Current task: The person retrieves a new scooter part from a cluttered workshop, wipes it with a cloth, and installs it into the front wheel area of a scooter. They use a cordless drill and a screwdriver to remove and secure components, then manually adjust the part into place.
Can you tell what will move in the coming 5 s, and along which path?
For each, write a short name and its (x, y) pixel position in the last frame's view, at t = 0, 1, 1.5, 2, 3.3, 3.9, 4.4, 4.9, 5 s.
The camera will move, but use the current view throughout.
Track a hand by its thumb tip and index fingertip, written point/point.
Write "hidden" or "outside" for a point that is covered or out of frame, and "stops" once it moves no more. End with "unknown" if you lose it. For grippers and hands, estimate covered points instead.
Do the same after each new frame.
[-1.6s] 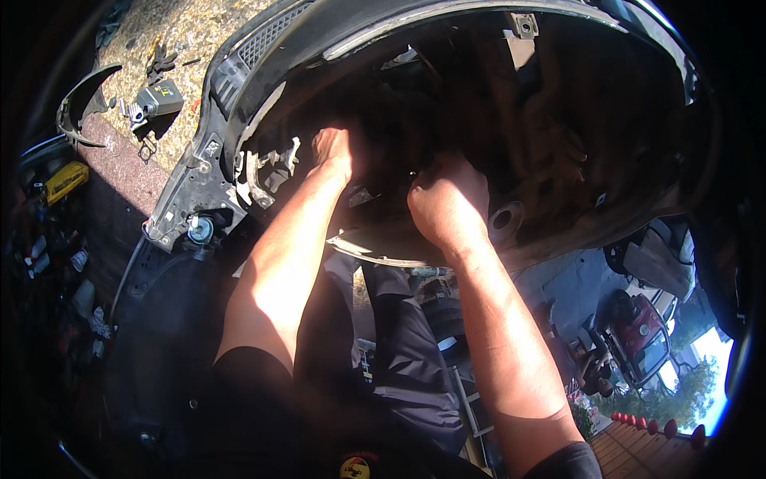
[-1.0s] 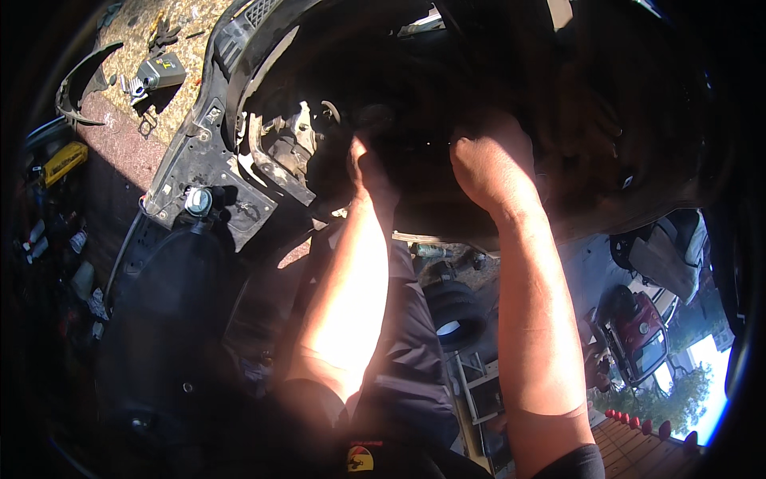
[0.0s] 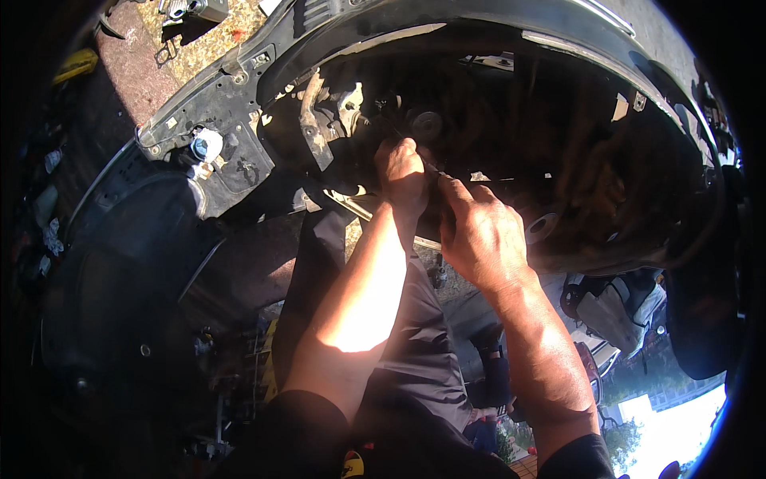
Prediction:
screwdriver with yellow and black handle: (434, 171) (406, 198) (427, 195) (397, 169) (375, 172) (369, 170) (352, 175) (398, 162) (396, 163)
left hand: (415, 145)/(419, 147) (391, 136)/(381, 142) (430, 91)/(411, 85) (445, 92)/(436, 73) (423, 105)/(419, 91) (427, 99)/(426, 87) (417, 103)/(415, 94) (410, 103)/(401, 88) (408, 102)/(399, 93)
right hand: (452, 214)/(450, 178) (403, 223)/(415, 208) (436, 210)/(436, 200) (382, 192)/(395, 184) (338, 199)/(369, 189) (325, 198)/(360, 185) (308, 205)/(340, 193) (378, 178)/(380, 181) (372, 181)/(374, 184)

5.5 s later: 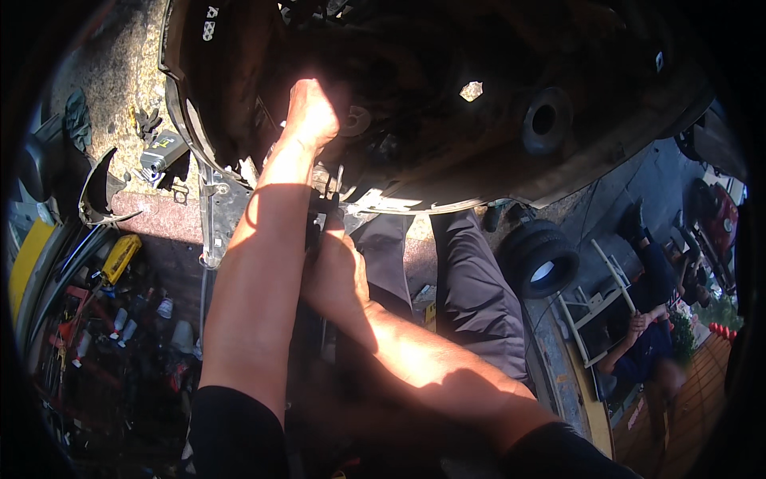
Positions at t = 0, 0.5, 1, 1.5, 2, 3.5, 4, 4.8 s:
screwdriver with yellow and black handle: (335, 199) (455, 203) (440, 145) (424, 97) (423, 217) (390, 224) (433, 234) (533, 268)
metal carburetor with round black cap: (353, 121) (353, 121) (353, 121) (353, 121) (353, 121) hidden (356, 116) (367, 115)
left hand: (339, 87)/(335, 70) (345, 84)/(321, 53) (349, 80)/(335, 55) (347, 88)/(340, 64) (340, 89)/(338, 79) (340, 104)/(318, 94) (379, 141)/(343, 83) (386, 139)/(359, 79)
right hand: (304, 257)/(337, 212) (464, 262)/(463, 215) (469, 95)/(468, 96) (441, 95)/(432, 90) (442, 256)/(439, 224) (393, 274)/(407, 234) (441, 274)/(444, 254) (544, 299)/(547, 287)

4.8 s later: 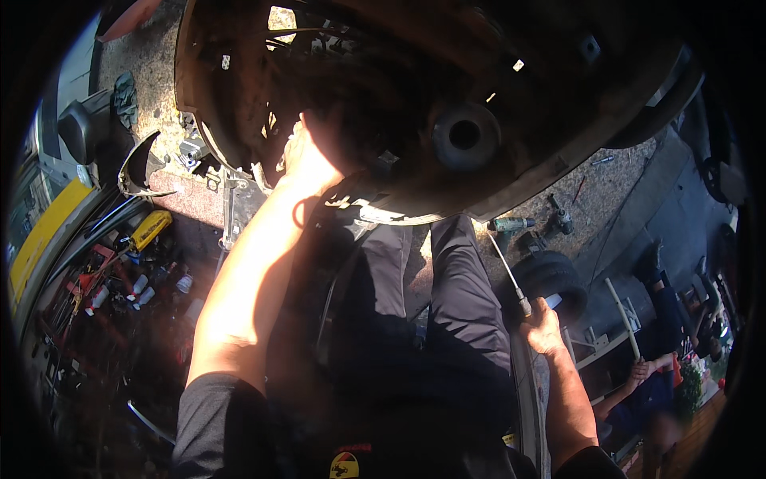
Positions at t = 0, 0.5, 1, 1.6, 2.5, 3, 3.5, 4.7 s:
screwdriver with yellow and black handle: (519, 293) (516, 308) (505, 309) hidden hidden hidden hidden hidden
metal carburetor with round black cap: (345, 134) (344, 131) (343, 128) (332, 130) (354, 136) (335, 138) (288, 180) (302, 191)
left hand: (368, 155)/(349, 103) (347, 148)/(335, 101) (348, 151)/(334, 97) (340, 152)/(319, 103) (344, 144)/(335, 115) (330, 152)/(307, 112) (280, 222)/(270, 152) (287, 228)/(289, 153)
right hand: (526, 326)/(532, 315) (515, 330)/(520, 323) (502, 325)/(510, 320) (327, 141)/(351, 114) (354, 143)/(367, 132) (330, 145)/(354, 128) (341, 184)/(339, 161) (337, 188)/(354, 192)

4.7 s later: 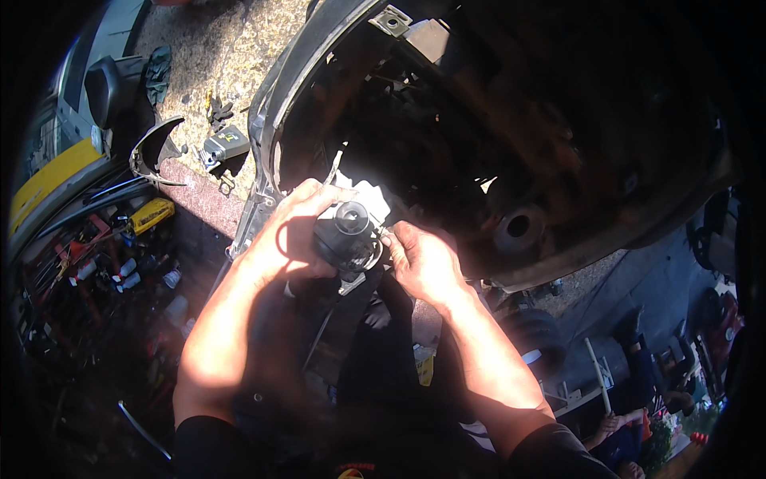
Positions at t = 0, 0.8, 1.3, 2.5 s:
metal carburetor with round black cap: (351, 232) (315, 226) (322, 237) (263, 195)
left hand: (331, 266)/(350, 195) (303, 263)/(301, 188) (303, 266)/(314, 199) (248, 200)/(263, 181)
right hand: (385, 238)/(396, 243) (409, 247)/(409, 240) (414, 240)/(421, 226) (417, 245)/(421, 236)

